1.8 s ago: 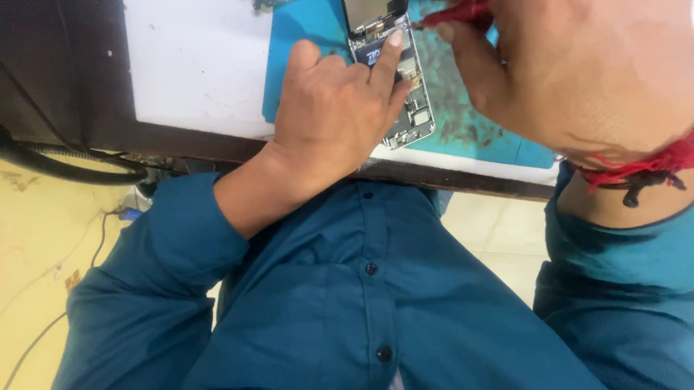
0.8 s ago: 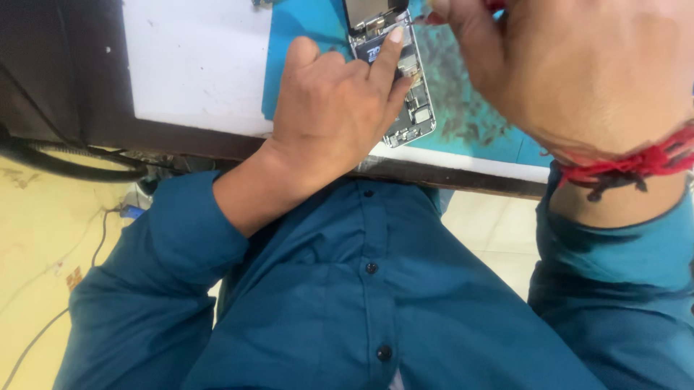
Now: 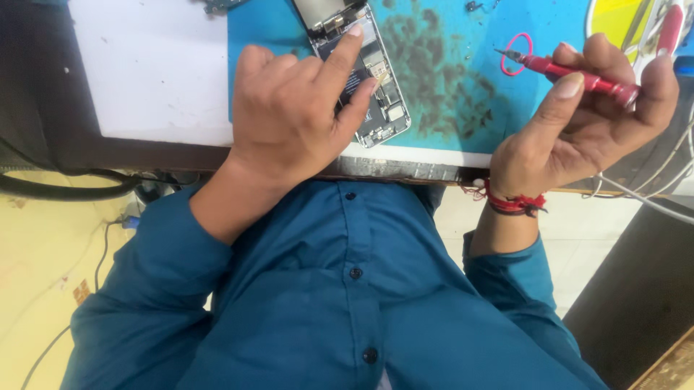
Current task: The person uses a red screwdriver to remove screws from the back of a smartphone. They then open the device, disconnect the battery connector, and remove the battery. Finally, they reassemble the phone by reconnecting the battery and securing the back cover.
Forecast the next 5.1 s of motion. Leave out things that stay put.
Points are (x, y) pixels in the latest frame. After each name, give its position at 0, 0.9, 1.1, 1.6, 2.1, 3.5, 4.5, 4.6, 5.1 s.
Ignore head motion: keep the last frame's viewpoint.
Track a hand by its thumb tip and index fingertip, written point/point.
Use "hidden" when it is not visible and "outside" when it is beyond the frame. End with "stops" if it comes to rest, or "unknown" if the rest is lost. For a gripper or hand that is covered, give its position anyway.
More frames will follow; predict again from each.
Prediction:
red precision screwdriver: (569, 75) (478, 73) (479, 76) (477, 79) (476, 95) (484, 82) (448, 47) (448, 47) (435, 54)
left hand: (363, 83)/(352, 33) (387, 110)/(379, 94) (377, 106)/(377, 94) (376, 104)/(376, 92) (374, 103)/(377, 88) (377, 109)/(367, 61) (373, 100)/(368, 76) stops
right hand: (574, 82)/(665, 71) (504, 67)/(554, 31) (502, 72)/(556, 36) (494, 81)/(560, 42) (476, 103)/(559, 68) (477, 98)/(577, 64) (448, 61)/(522, 16) (447, 61)/(522, 14) (399, 53)/(431, 33)

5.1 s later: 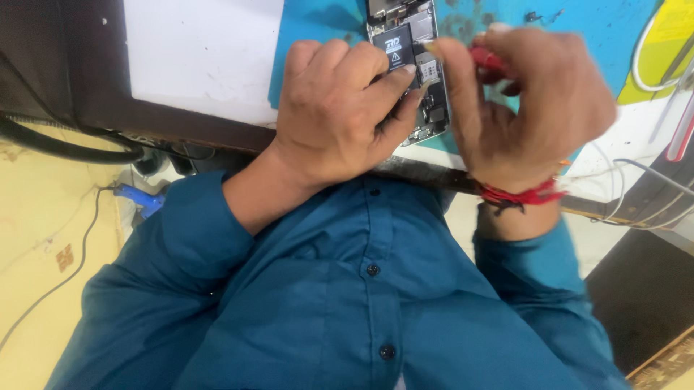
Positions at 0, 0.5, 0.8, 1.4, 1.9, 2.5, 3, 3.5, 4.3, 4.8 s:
red precision screwdriver: (485, 60) (471, 46) (485, 47) (574, 27) (605, 97) (538, 86) (524, 85) (510, 77) (439, 68) (461, 69)
left hand: (405, 96)/(405, 73) (409, 92)/(404, 75) (410, 93)/(405, 77) (405, 95)/(403, 78) (400, 102)/(401, 82) (411, 104)/(420, 79) (404, 101)/(415, 84) (330, 88)/(329, 56) (342, 97)/(333, 63) (358, 100)/(356, 70)
right hand: (446, 54)/(487, 38) (461, 65)/(496, 50) (457, 54)/(486, 41) (564, 42)/(569, 23) (615, 106)/outside (566, 98)/(642, 61) (553, 92)/(620, 60) (533, 80)/(604, 47) (444, 81)/(504, 45) (474, 77)/(546, 24)

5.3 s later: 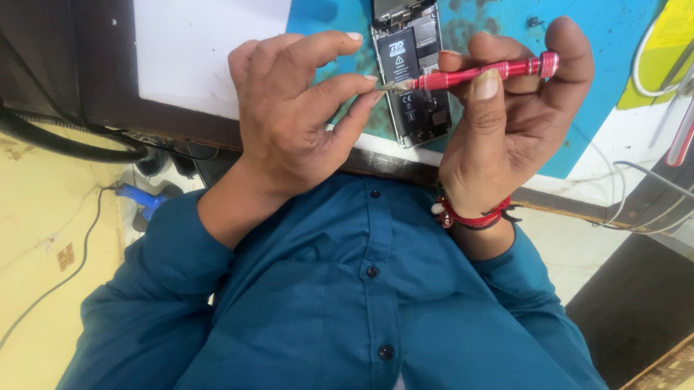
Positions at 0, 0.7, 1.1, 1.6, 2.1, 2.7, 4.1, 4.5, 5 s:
red precision screwdriver: (473, 76) (467, 87) (510, 31) (495, 27) (488, 39) (488, 18) (509, 17) (638, 84) hidden
left hand: (368, 96)/(365, 84) (370, 100)/(370, 88) (393, 119)/(380, 74) (394, 122)/(381, 82) (393, 116)/(380, 82) (394, 111)/(382, 80) (389, 108)/(382, 76) (381, 108)/(382, 79) (379, 105)/(376, 75)
right hand: (489, 79)/(563, 27) (467, 100)/(551, 60) (506, 42)/(617, 16) (485, 43)/(590, 11) (452, 29)/(497, 12) (492, 24)/(503, 5) (514, 27)/(522, 22) (641, 59)/(627, 63) (594, 7)/(614, 14)

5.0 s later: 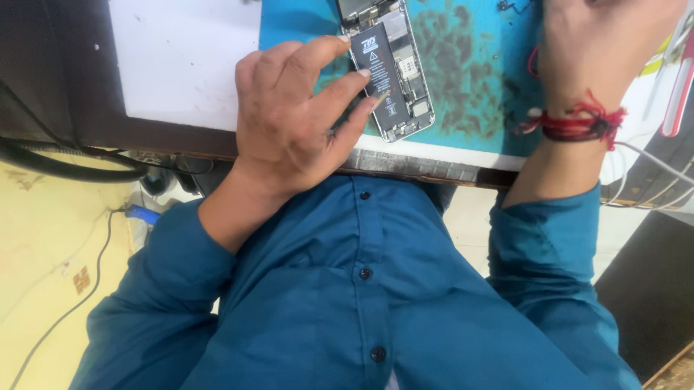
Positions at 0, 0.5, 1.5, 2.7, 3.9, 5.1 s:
left hand: (364, 104)/(358, 75) (362, 104)/(360, 75) (371, 117)/(388, 87) (385, 119)/(392, 88) stops
right hand: outside outside (417, 99)/(455, 99) (420, 92)/(448, 88) (413, 100)/(445, 82) (418, 92)/(445, 79)

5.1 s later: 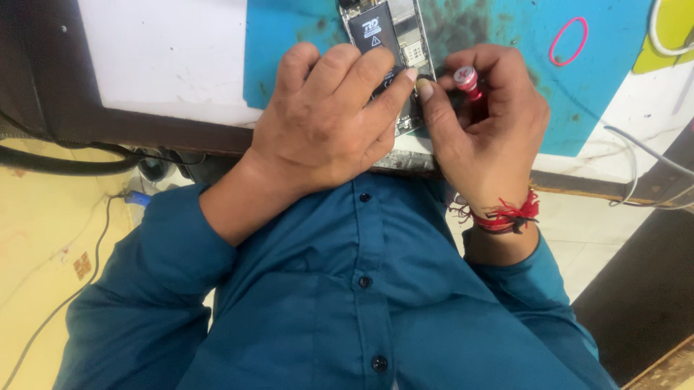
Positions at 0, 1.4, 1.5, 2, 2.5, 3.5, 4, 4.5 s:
red precision screwdriver: (471, 88) (469, 82) (470, 81) (493, 76) (436, 9) (517, 92) (502, 95) (504, 95)
left hand: (383, 107)/(400, 72) (384, 115)/(405, 78) (384, 112)/(406, 76) (389, 114)/(405, 78) (414, 142)/(415, 82) (421, 115)/(413, 85) stops
right hand: (425, 79)/(455, 66) (427, 90)/(453, 74) (428, 91)/(452, 78) (458, 81)/(469, 69) (434, 15)/outside (551, 94)/(600, 69) (529, 94)/(581, 67) (530, 101)/(586, 72)

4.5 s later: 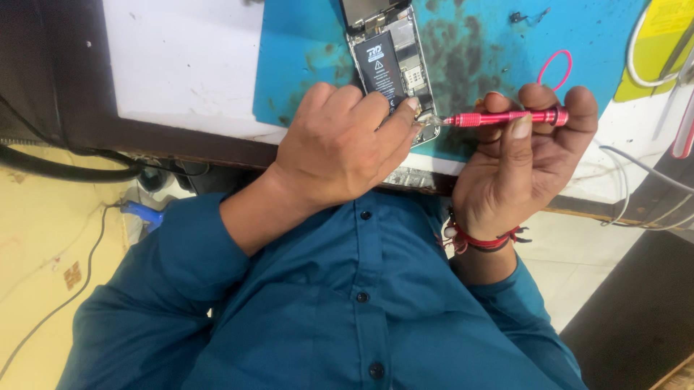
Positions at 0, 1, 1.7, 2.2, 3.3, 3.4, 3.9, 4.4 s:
red precision screwdriver: (497, 118) (498, 122) (498, 122) (499, 118) (489, 127) (492, 127) (493, 135) (481, 135)
right hand: (521, 124)/(572, 99) (521, 129)/(571, 102) (521, 131)/(574, 105) (519, 128)/(577, 99) (500, 132)/(550, 116) (504, 132)/(559, 115) (497, 144)/(567, 133) (484, 146)/(552, 133)

